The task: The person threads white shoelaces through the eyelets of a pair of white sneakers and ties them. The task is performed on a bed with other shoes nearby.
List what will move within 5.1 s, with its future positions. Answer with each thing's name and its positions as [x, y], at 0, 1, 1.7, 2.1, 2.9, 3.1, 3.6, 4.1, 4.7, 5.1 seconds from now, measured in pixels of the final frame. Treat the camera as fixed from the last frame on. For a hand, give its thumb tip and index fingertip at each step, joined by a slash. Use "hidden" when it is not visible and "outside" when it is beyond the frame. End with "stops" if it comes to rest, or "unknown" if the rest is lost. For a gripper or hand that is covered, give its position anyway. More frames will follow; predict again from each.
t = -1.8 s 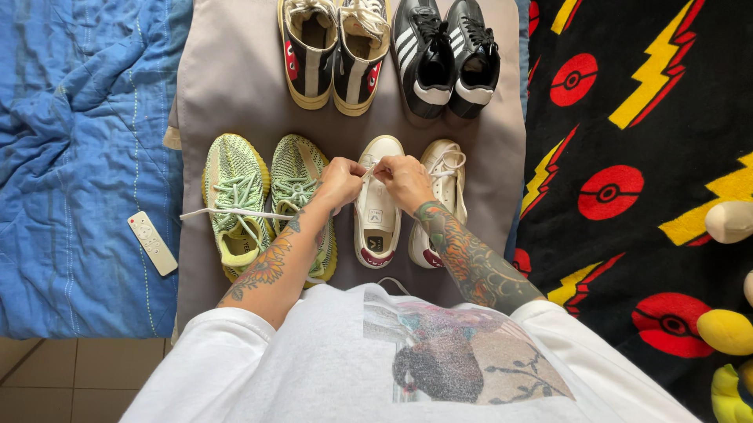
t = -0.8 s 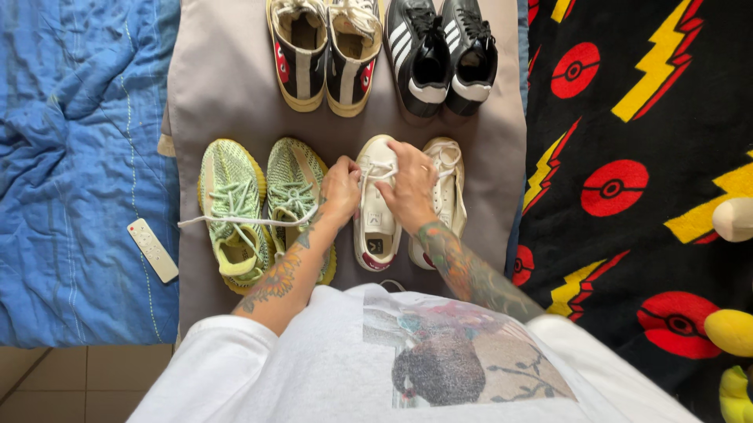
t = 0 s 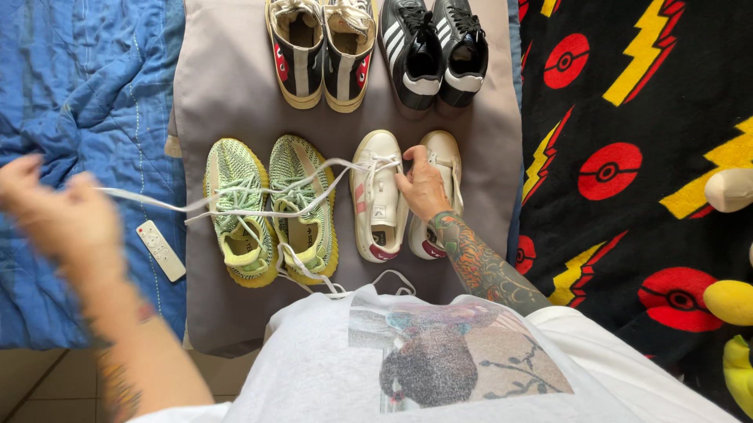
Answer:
white sneaker with maroon heel: [379, 197] [375, 188] [375, 194] [376, 198] [373, 197] [377, 197] [373, 194] [380, 223] stops
white shoelace: [194, 204] [366, 155] [370, 160] [374, 164] [354, 170] [360, 171] [344, 159] [348, 198] [375, 385] outside
left hand: [83, 189]/[62, 169] [358, 157]/[361, 164] [368, 171]/[358, 160] [368, 172]/[360, 167] [344, 175]/[341, 172] [360, 167]/[352, 159] [329, 150]/[330, 159] [318, 181]/[335, 203] outside/[434, 380] outside/[524, 407]
right hand: [399, 174]/[409, 155] [381, 162]/[392, 157] [379, 159]/[380, 154] [384, 159]/[392, 157] [395, 185]/[404, 162] [391, 183]/[400, 163] [391, 183]/[401, 166] [351, 165]/[350, 152] [420, 307]/[389, 307] outside

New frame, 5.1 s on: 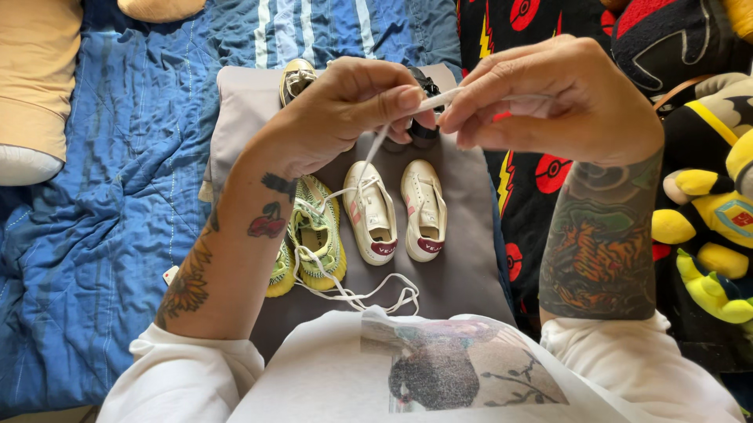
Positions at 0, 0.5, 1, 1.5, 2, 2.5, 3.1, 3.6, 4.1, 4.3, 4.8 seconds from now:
white shoelace: [379, 141] [358, 157] [366, 178] [372, 173] [380, 168] [464, 167] [365, 170] [366, 169] [371, 167] [376, 164] [417, 146]
left hand: [411, 99]/[423, 119] [354, 140]/[348, 136] [367, 177]/[364, 177] [373, 175]/[370, 176] [361, 181]/[356, 165] [354, 185]/[343, 165] [353, 179]/[348, 171] [352, 177]/[345, 181] [340, 172]/[337, 173] [337, 170]/[335, 171] [336, 168]/[334, 163]
right hand: [474, 120]/[445, 115] [383, 145]/[384, 143] [375, 182]/[382, 177] [381, 179]/[374, 178] [407, 147]/[409, 153] [651, 115]/[639, 117] [373, 173]/[377, 172] [378, 169]/[382, 173] [397, 158]/[398, 169] [422, 146]/[413, 149] [567, 69]/[539, 68]

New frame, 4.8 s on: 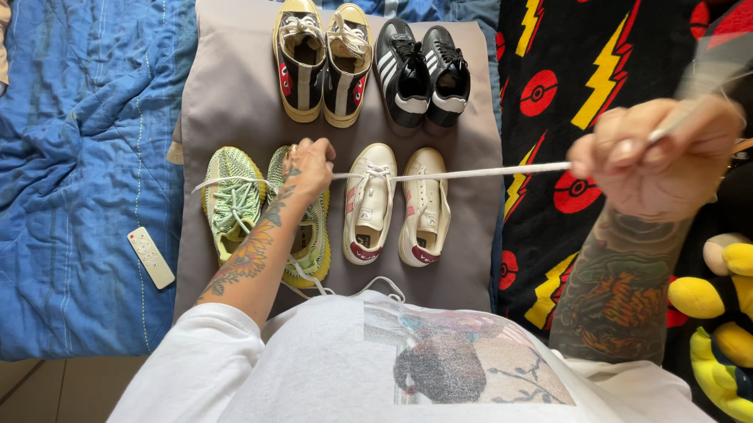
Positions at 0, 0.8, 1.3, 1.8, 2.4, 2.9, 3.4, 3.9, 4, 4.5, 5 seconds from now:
white sneaker with maroon heel: [369, 204] [372, 181] [368, 185] [367, 189] [374, 182] [368, 198] [366, 197] [367, 198] [370, 198] [375, 195] [377, 191]
white shoelace: [435, 175] [363, 155] [361, 160] [359, 164] [283, 143] [323, 179] [360, 168] stops
left hand: [334, 165]/[332, 157] [359, 164]/[358, 161] [358, 160]/[356, 157] [354, 161]/[350, 158] [70, 106]/[68, 103] [271, 152]/[271, 141] [353, 178]/[352, 175] [357, 173]/[349, 173] [354, 170]/[349, 174] [352, 175]/[342, 169] [349, 163]/[348, 164]
right hand: [689, 160]/[643, 147] [368, 156]/[372, 155] [361, 159]/[365, 158] [366, 171]/[373, 161] [400, 182]/[410, 148] [390, 192]/[386, 165] [366, 179]/[366, 172] [373, 170]/[371, 165] [378, 172]/[381, 162] [389, 180]/[402, 167] [392, 179]/[400, 171]

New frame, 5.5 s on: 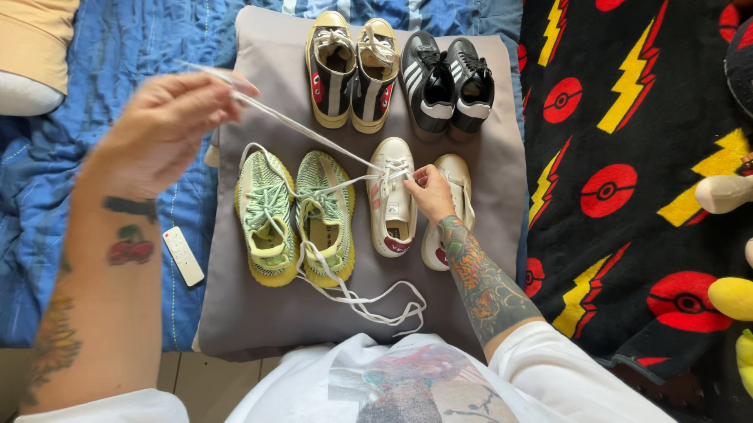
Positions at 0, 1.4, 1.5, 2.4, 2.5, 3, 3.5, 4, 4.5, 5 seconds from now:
white sneaker with maroon heel: [393, 197] [379, 223] [379, 223] [391, 198] stops
white shoelace: [329, 143] [378, 113] [398, 131] [380, 168] [393, 171] [401, 172] [395, 169] [397, 170] [476, 153] [431, 157]
left hand: [224, 96]/[241, 101] outside [390, 26]/[401, 18] [401, 136]/[395, 132] [398, 161]/[392, 158] [403, 172]/[400, 174] [397, 171]/[397, 176] [403, 186]/[397, 181] [378, 205]/[362, 171] [394, 184]/[386, 167]
right hand: [406, 183]/[416, 177] [378, 82]/[385, 80] [411, 64]/[411, 60] [408, 163]/[419, 161] [402, 180]/[412, 172] [413, 177]/[406, 174] [407, 173]/[402, 176] [412, 173]/[412, 176] [661, 90]/[662, 94] [512, 156]/[504, 143]

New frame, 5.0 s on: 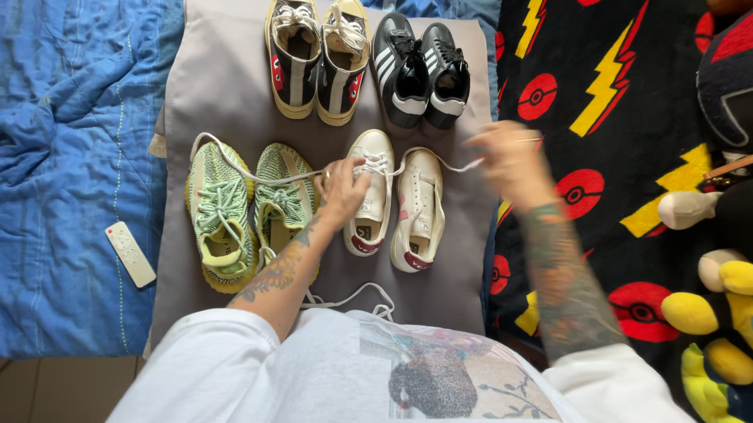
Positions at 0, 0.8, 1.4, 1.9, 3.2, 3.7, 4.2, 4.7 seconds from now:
white shoelace: [406, 156] [362, 160] [387, 173] [424, 194] [365, 160] stops
left hand: [366, 180]/[358, 161] [356, 177]/[338, 164] [351, 180]/[345, 167] [360, 190]/[365, 181] [360, 169]/[354, 169] [356, 167]/[352, 168] [357, 174]/[358, 169] [358, 183]/[358, 174]
right hand: [488, 160]/[481, 146] [370, 169]/[381, 171] [408, 177]/[410, 179] [538, 198]/[515, 207] [372, 167]/[378, 163] [373, 164]/[375, 160] [367, 171]/[369, 166] [367, 173]/[367, 171]

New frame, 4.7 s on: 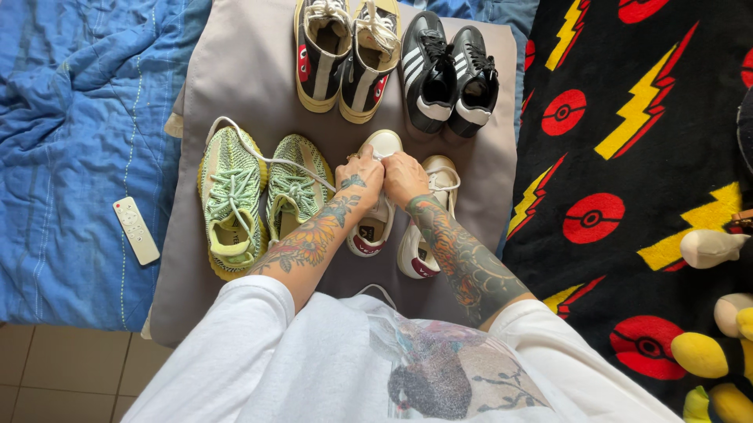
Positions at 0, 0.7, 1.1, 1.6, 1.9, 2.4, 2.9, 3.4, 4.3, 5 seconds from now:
white sneaker with maroon heel: [376, 197] [379, 195] [379, 194] [392, 194] [388, 195] [382, 193] stops
white shoelace: [384, 162] [387, 164] [384, 161] [391, 158] [350, 134] [374, 171] [393, 165] [382, 169] stops
left hand: [373, 182]/[374, 172] [375, 188]/[382, 171] [374, 185]/[380, 171] [375, 147]/[372, 143] [230, 43]/[247, 35] [358, 160]/[361, 148] [377, 174]/[381, 164] [364, 154]/[360, 150] [378, 175]/[374, 172] [380, 187]/[380, 176]
right hand: [384, 173]/[383, 171] [382, 184]/[380, 177] [384, 181]/[383, 171] [406, 185]/[423, 175] [401, 187]/[420, 178] [395, 181]/[395, 173] [411, 160]/[405, 163] [400, 181]/[397, 168] [397, 168]/[394, 176] [392, 184]/[390, 177]

